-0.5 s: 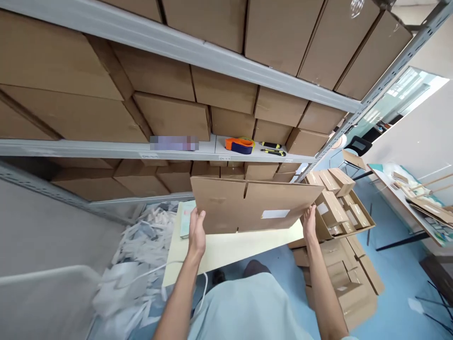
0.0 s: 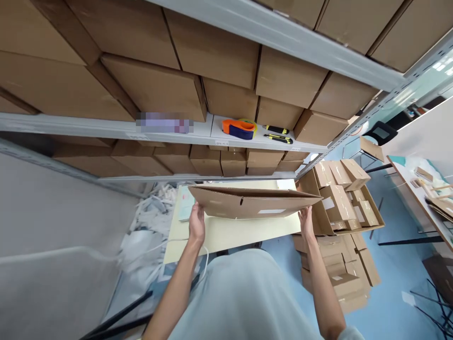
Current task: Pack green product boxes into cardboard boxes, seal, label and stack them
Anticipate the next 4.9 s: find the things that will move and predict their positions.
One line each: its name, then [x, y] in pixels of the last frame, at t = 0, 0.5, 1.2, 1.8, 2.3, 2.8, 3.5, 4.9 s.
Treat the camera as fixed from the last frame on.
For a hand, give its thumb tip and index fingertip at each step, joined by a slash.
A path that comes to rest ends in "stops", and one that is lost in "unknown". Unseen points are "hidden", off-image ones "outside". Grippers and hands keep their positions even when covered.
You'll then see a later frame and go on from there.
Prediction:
left hand: [196, 202]/[203, 198] [211, 208]/[207, 206] [221, 209]/[222, 197] [229, 208]/[231, 191] [230, 208]/[228, 178] [232, 206]/[227, 176] [241, 203]/[224, 187] [232, 204]/[215, 187]
right hand: [312, 206]/[304, 199] [300, 207]/[289, 207] [298, 194]/[300, 198] [296, 196]/[296, 189] [295, 197]/[296, 188] [282, 203]/[283, 195] [283, 187]/[284, 184] [278, 196]/[279, 197]

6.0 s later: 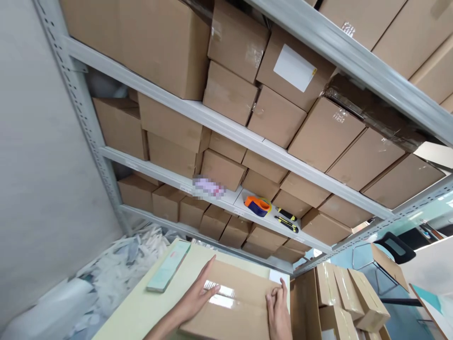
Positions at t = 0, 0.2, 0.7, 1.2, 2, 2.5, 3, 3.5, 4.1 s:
orange and blue tape dispenser: [258, 205] [258, 205] [258, 205] [258, 205] [256, 211] [264, 251] [255, 281] [252, 304] outside
left hand: [217, 283]/[215, 256] [216, 283]/[215, 257] [221, 283]/[218, 255] [253, 245]/[253, 220] [236, 254]/[236, 236] [248, 280]/[251, 277] [216, 289]/[223, 270] [223, 301]/[227, 304] [183, 331]/outside
right hand: [271, 294]/[270, 298] [271, 294]/[269, 299] [270, 297]/[274, 299] [264, 236]/[269, 224] [257, 217]/[259, 213] [262, 278]/[262, 267] [237, 313]/[236, 299] [250, 327]/[253, 331] outside

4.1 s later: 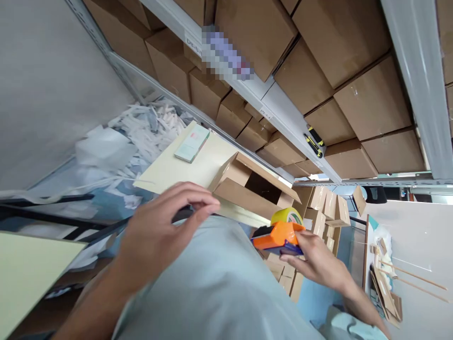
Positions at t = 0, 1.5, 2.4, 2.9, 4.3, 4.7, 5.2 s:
long brown cardboard box: [255, 189] [255, 189] [249, 190] [256, 192] hidden [232, 182] [238, 185]
orange and blue tape dispenser: [281, 236] [267, 187] [262, 188] [264, 189] [303, 220] [305, 224] [307, 225]
left hand: [217, 200]/[217, 209] [219, 160]/[214, 164] [222, 167]/[222, 165] [232, 171]/[229, 168] unknown
right hand: [280, 259]/[287, 253] [270, 195]/[276, 201] [260, 192]/[269, 200] [263, 192]/[267, 201] [308, 224]/[313, 230] [312, 228]/[319, 232] [309, 231]/[317, 239]

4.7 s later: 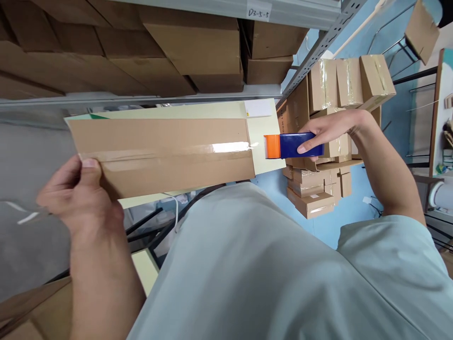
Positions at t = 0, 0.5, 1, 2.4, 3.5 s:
long brown cardboard box: [166, 154] [177, 153] [187, 154] [180, 161] [174, 156]
orange and blue tape dispenser: [294, 145] [292, 149] [296, 128] outside outside
left hand: [103, 163]/[86, 152] [112, 164]/[97, 150] [107, 159]/[65, 139] [62, 142]/[16, 111] [231, 163]/[223, 137]
right hand: [296, 150]/[315, 147] [284, 162]/[309, 162] [288, 138]/[303, 139] [200, 36]/outside [254, 144]/[251, 154]

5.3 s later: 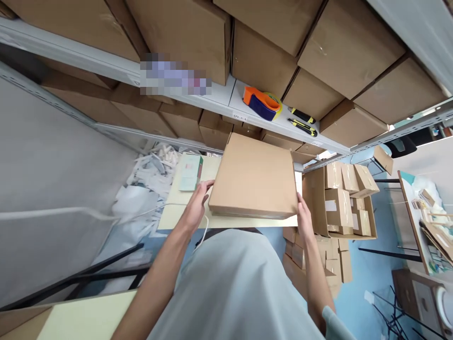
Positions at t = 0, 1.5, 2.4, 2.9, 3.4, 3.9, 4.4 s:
long brown cardboard box: [255, 178] [253, 178] [256, 180] [256, 180] [259, 184] [211, 243] outside
right hand: [301, 202]/[296, 191] [295, 194]/[286, 198] [292, 185]/[300, 181] [271, 183]/[283, 176] [290, 187]/[292, 192] [259, 217]/[262, 213] outside/[148, 306]

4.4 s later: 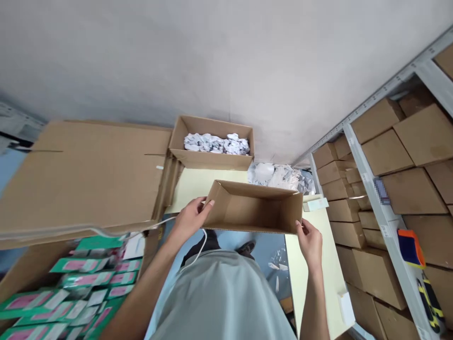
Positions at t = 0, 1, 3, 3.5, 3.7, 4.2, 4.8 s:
long brown cardboard box: [253, 208] [200, 171] stops
crumpled white paper wad: hidden hidden [305, 172] [211, 173] stops
left hand: [214, 202]/[212, 202] [175, 149]/[181, 145] [172, 150]/[178, 146] stops
right hand: [296, 221]/[293, 224] [227, 134]/[229, 132] [266, 171]/[264, 121] [237, 121]/[232, 107] [238, 143]/[236, 140] [233, 155]/[235, 150] [243, 126]/[243, 125]

